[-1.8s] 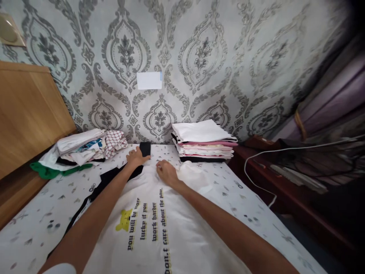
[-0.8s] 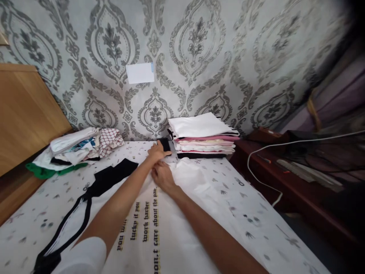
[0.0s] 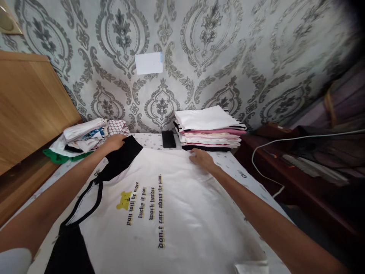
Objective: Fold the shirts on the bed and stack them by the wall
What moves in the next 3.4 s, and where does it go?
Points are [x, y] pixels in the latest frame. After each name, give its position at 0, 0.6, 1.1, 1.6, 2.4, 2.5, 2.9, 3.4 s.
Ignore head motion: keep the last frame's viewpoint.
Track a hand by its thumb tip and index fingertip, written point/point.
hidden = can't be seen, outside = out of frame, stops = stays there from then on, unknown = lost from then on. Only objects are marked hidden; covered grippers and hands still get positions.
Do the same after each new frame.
white printed T-shirt with black sleeves: [160, 204] [161, 203] [162, 201] [159, 207] stops
left hand: [123, 142]/[126, 140] [131, 141]/[131, 141] [134, 142]/[135, 139] [108, 159]/[102, 163] [123, 181]/[124, 170] [108, 180]/[108, 170] [103, 180]/[104, 169] [104, 178]/[102, 168]
right hand: [191, 156]/[191, 153] [196, 154]/[197, 153] [197, 151]/[200, 149] [201, 154]/[202, 152] [180, 175]/[177, 166] [189, 176]/[187, 166] [209, 162]/[209, 162] [204, 151]/[203, 150]

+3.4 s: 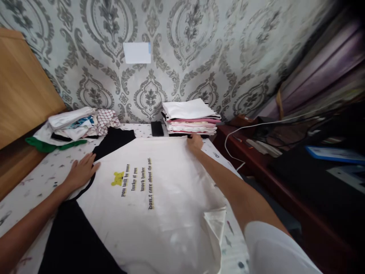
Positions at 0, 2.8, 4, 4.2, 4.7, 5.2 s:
white printed T-shirt with black sleeves: [147, 185] [148, 194] [147, 200] [147, 197] [150, 193] [149, 195]
left hand: [97, 163]/[94, 155] [98, 178]/[98, 183] [118, 187]/[119, 181] [117, 184]/[116, 183] [127, 163]/[128, 156] [103, 158]/[94, 152]

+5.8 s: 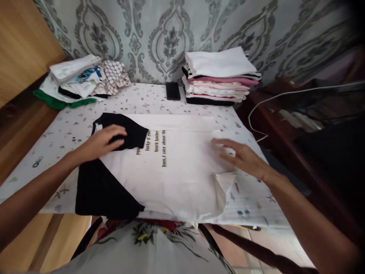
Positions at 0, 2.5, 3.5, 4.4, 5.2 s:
white printed T-shirt with black sleeves: [159, 161] [164, 150] [162, 147] [153, 145] [158, 142]
right hand: [218, 151]/[212, 142] [232, 157]/[234, 149] [141, 144]/[138, 126] [142, 135]/[143, 132] [141, 133]/[142, 132]

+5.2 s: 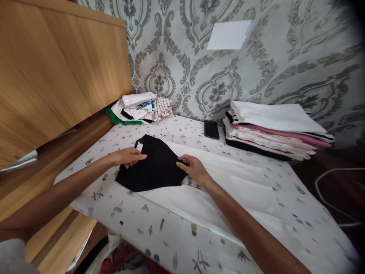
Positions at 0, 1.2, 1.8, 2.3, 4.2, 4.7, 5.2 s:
white printed T-shirt with black sleeves: [191, 177] [190, 183] [193, 182] [194, 185] [193, 185] [204, 187] [230, 198]
left hand: [149, 160]/[138, 162] [168, 190]/[177, 173] [211, 201]/[213, 197] [208, 189]/[203, 194] [149, 149]/[146, 148] unknown
right hand: [177, 163]/[177, 161] [220, 208]/[217, 188] [307, 225]/[298, 218] [297, 225]/[295, 225] [202, 153]/[192, 147] [203, 155]/[192, 149] unknown

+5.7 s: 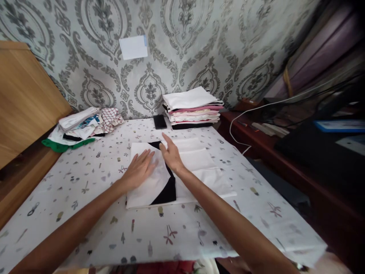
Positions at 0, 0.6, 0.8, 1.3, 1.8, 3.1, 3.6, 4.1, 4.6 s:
white printed T-shirt with black sleeves: [174, 172] [174, 171] [174, 171] [175, 171] [192, 171] [198, 168] [198, 168] [198, 171] [200, 162]
left hand: [154, 164]/[154, 153] [138, 142]/[136, 136] [132, 151]/[129, 149] [149, 159]/[147, 147] [197, 154]/[190, 143] [204, 190]/[205, 175] [219, 219]/[228, 197] [181, 175]/[174, 167] unknown
right hand: [158, 144]/[158, 135] [140, 166]/[142, 157] [161, 148]/[158, 144] [172, 147]/[167, 144] [203, 139]/[186, 144] [214, 160]/[212, 147] [168, 148]/[165, 141] [185, 146]/[186, 139] [208, 135]/[209, 132]

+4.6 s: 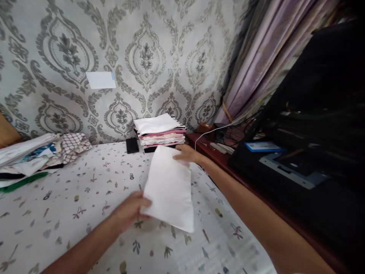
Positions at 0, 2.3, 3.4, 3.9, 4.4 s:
white printed T-shirt with black sleeves: [170, 186] [166, 160] stops
plain white shirt: [26, 149] [26, 149] [7, 133] [46, 177] [56, 191]
right hand: [174, 158]/[175, 155] [66, 230]/[59, 235] [72, 223]/[65, 229] [85, 186]/[84, 185] [123, 197]/[121, 193]

